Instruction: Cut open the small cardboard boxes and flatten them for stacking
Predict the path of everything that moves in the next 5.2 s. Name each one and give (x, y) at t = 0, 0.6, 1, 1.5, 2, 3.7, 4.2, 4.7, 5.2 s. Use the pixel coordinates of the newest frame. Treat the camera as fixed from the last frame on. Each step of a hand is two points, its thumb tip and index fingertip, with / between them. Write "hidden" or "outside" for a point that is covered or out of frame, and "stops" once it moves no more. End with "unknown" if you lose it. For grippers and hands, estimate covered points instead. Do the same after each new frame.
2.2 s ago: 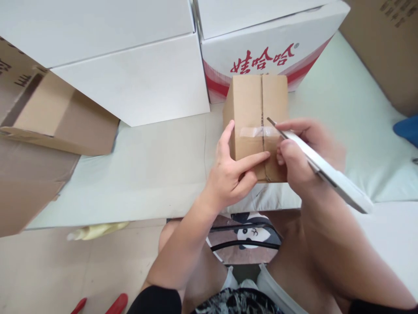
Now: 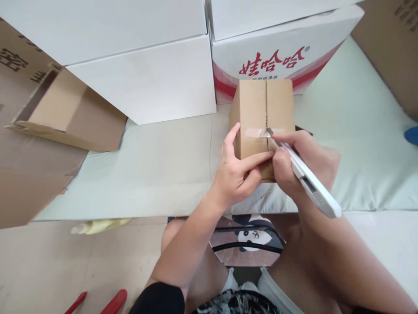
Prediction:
small brown cardboard box with clear tape: (263, 129) (254, 128) (249, 127) (222, 127) (269, 153) (229, 191) (249, 199) (235, 169) (216, 167)
white utility knife: (307, 176) (354, 165) (275, 160) (265, 167) (265, 167) hidden hidden hidden hidden
left hand: (254, 165)/(270, 154) (236, 154)/(252, 146) (252, 164)/(245, 140) (180, 137)/(183, 130) (243, 172)/(253, 162) (194, 143)/(195, 146) (191, 162)/(220, 148) (173, 163)/(188, 149) (154, 166)/(177, 150)
right hand: (281, 151)/(270, 144) (313, 142)/(310, 126) (276, 146)/(265, 130) (271, 142)/(269, 128) unknown

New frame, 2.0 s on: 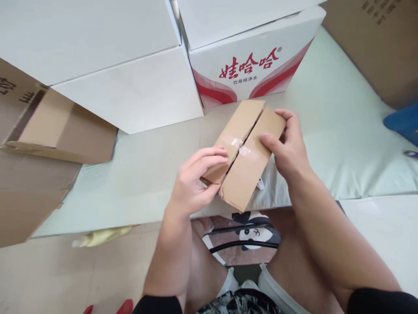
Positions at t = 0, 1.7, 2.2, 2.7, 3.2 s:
small brown cardboard box with clear tape: (244, 154) (216, 192) (234, 198) (218, 171) (198, 171)
left hand: (222, 174)/(229, 163) (177, 150)/(181, 152) (171, 168)/(204, 152) (158, 170)/(174, 156) (138, 175)/(163, 157)

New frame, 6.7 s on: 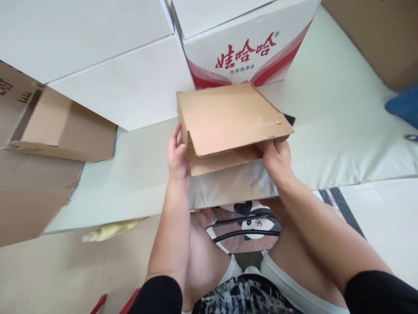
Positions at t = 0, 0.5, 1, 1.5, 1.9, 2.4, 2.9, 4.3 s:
small brown cardboard box with clear tape: (230, 126) (224, 119) (248, 114) (255, 95) (273, 115) outside (324, 53) (324, 53)
small brown cardboard box with torn flap: (67, 127) (67, 127) (67, 127) (67, 127) (67, 127) (67, 127) (67, 127) (137, 169)
left hand: (190, 148)/(183, 124) (199, 151)/(174, 124) (222, 172)/(220, 149) (186, 149)/(193, 142) (264, 131)/(245, 121) (304, 113)/(288, 115) (201, 157)/(201, 161) (43, 252)/(68, 254)
right hand: (266, 134)/(262, 138) (255, 140)/(252, 139) (280, 132)/(263, 131) (311, 127)/(303, 114) (413, 111)/(355, 112) outside (341, 39)/(351, 34) (138, 211)/(151, 216)

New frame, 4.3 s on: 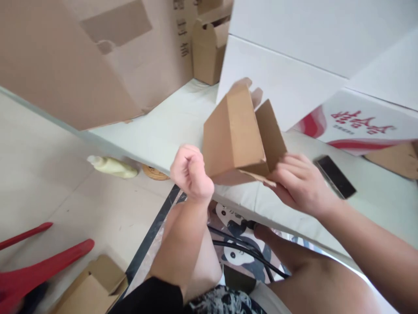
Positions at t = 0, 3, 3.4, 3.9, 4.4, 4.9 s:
white utility knife: hidden (328, 191) (417, 197) outside outside (407, 195)
small brown cardboard box with torn flap: (242, 140) hidden (283, 159) (284, 162) (286, 166) (283, 174)
right hand: (267, 177)/(275, 188) (327, 192)/(327, 194) outside/(402, 192) outside/(406, 194) outside/(414, 196) (411, 198)/(384, 192)

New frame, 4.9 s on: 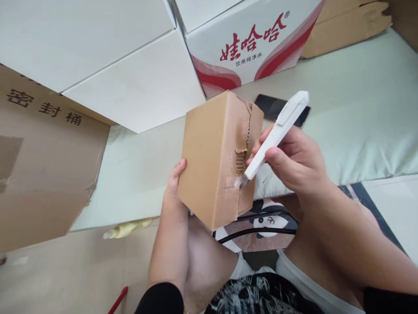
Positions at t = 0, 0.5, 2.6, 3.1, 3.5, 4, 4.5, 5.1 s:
white utility knife: (276, 137) (279, 118) (245, 135) (242, 138) (278, 107) (287, 123) (281, 127) (282, 120)
small brown cardboard box with torn flap: (219, 159) (207, 141) hidden hidden (193, 136) (211, 144) (210, 146) (211, 147)
left hand: (180, 160)/(199, 159) (174, 150)/(196, 146) unknown
right hand: (265, 149)/(260, 145) (271, 127)/(270, 124) (251, 146)/(244, 136) (247, 147)/(249, 147) (259, 132)/(259, 138) (248, 148)/(245, 152) (246, 155)/(246, 161) (243, 148)/(243, 142)

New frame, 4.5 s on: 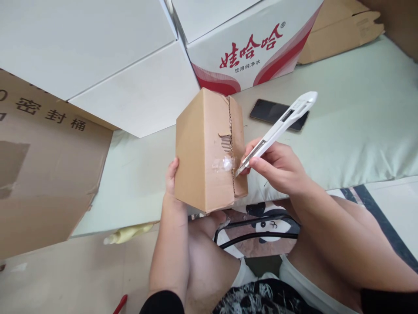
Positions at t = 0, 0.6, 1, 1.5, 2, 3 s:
white utility knife: (278, 132) (279, 125) (276, 126) (281, 126) (276, 126) (312, 112)
right hand: (245, 160)/(245, 165) (242, 153)/(243, 146) (248, 151)/(244, 146) (247, 154)/(246, 151) (241, 157)/(242, 154) (283, 118)/(279, 125)

